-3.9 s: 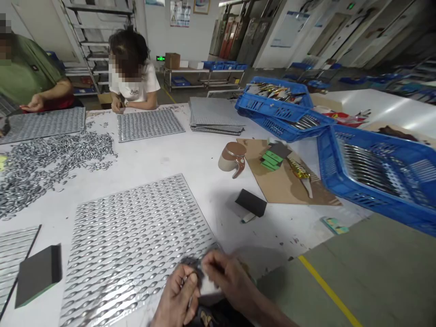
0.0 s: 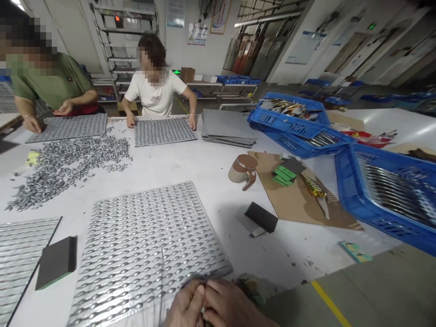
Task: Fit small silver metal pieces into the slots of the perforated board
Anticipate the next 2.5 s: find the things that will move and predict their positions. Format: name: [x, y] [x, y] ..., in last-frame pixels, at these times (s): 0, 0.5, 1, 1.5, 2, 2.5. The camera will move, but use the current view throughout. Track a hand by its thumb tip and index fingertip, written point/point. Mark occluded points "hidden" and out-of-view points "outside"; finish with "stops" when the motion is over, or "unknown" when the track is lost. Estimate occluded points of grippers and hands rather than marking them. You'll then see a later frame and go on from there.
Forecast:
handful of small silver metal pieces: [201, 317] [189, 310] [185, 304] [181, 304] [198, 325] [192, 316]
left hand: [206, 300]/[209, 292] [194, 273]/[202, 284] [190, 272]/[195, 280] [184, 268]/[189, 280] [202, 280]/outside [200, 282]/[205, 301]
right hand: [210, 307]/[206, 307] [228, 277]/[220, 275] [229, 271]/[221, 267] [218, 261]/[218, 265] [201, 305]/[204, 317] [231, 269]/[227, 276]

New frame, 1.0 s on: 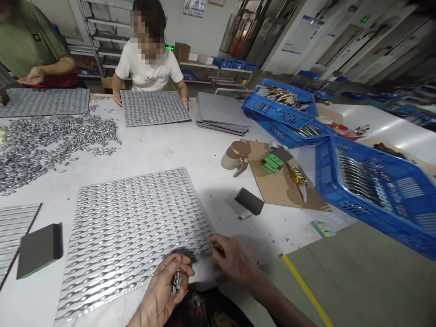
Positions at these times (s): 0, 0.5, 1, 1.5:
handful of small silver metal pieces: [176, 282] [173, 282] [189, 300] [184, 292]
left hand: [182, 254]/[186, 260] [176, 250]/[181, 261] [194, 261]/[194, 310] [191, 262]/[195, 277]
right hand: [217, 250]/[210, 247] [207, 242]/[207, 245] [192, 282]/[194, 292] [220, 248]/[216, 255]

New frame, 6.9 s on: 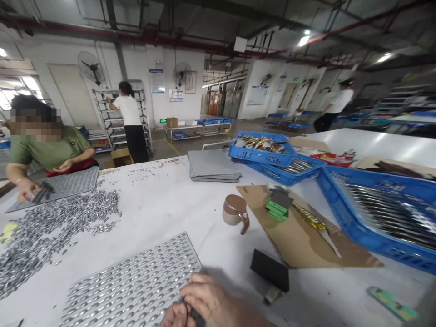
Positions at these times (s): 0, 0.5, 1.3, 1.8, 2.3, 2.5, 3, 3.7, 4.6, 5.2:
handful of small silver metal pieces: hidden hidden hidden hidden [179, 276] [180, 276] [176, 286] [182, 290] [181, 294] [181, 295]

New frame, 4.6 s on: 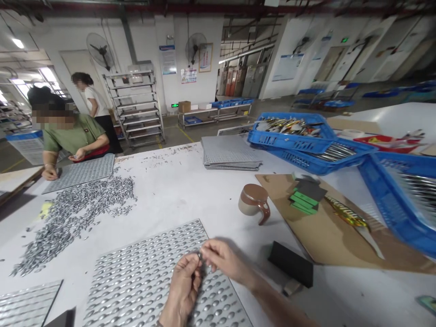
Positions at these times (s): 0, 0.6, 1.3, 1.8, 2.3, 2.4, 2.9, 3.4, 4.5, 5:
handful of small silver metal pieces: [193, 275] [194, 276] [197, 284] [195, 286] [192, 291] [192, 290] [202, 301] [204, 307] [203, 309] [199, 312]
left hand: [201, 257]/[199, 262] [195, 259]/[196, 258] [198, 266]/[199, 265] [199, 268]/[198, 268] [196, 272]/[195, 272] [193, 272]/[194, 272] [200, 278]/[206, 282] [203, 277]/[210, 290] [202, 282]/[203, 294] [201, 284]/[204, 294]
right hand: [203, 246]/[204, 253] [207, 233]/[205, 238] [204, 233]/[202, 233] [200, 237]/[199, 240] [199, 236]/[199, 240] [199, 235]/[199, 238] [210, 299]/[208, 310] [209, 289]/[211, 304] [211, 264]/[215, 273] [208, 237]/[208, 239]

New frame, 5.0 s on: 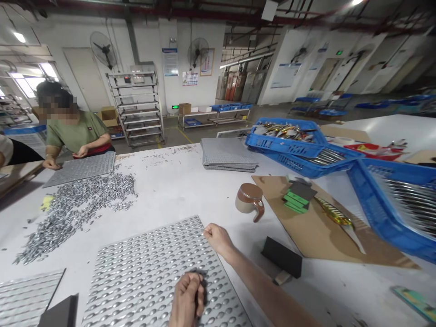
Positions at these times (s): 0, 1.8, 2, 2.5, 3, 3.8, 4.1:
handful of small silver metal pieces: [197, 296] [202, 312] [204, 317] [204, 313] [205, 313] [200, 303] [198, 305]
left hand: [200, 271]/[202, 282] [201, 280]/[210, 290] [201, 282]/[208, 294] [205, 293]/[204, 293] [208, 290]/[207, 296] [192, 279]/[203, 281] [188, 281]/[197, 283]
right hand: [206, 232]/[205, 234] [212, 300]/[208, 310] [212, 305]/[210, 313] [210, 239]/[208, 241] [208, 234]/[207, 233] [209, 237]/[207, 237] [205, 298]/[200, 308]

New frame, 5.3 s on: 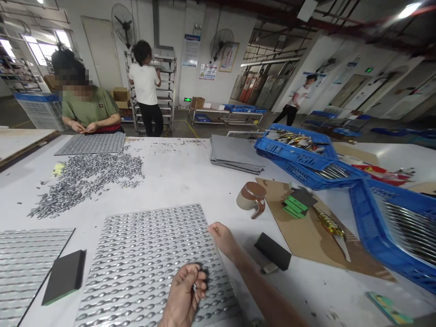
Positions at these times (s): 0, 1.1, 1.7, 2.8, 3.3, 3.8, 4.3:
handful of small silver metal pieces: [194, 286] [193, 294] [191, 296] [195, 285] [197, 301] [194, 302] [192, 300]
left hand: [200, 267]/[199, 270] [200, 272]/[197, 278] [199, 273]/[196, 278] [178, 259]/[193, 259] [202, 275]/[207, 284] [200, 277]/[202, 284] [199, 276]/[199, 284]
right hand: [209, 230]/[210, 235] [203, 228]/[203, 232] [210, 226]/[212, 231] [196, 276]/[196, 284] [214, 257]/[212, 254] [209, 229]/[213, 239] [213, 224]/[216, 232]

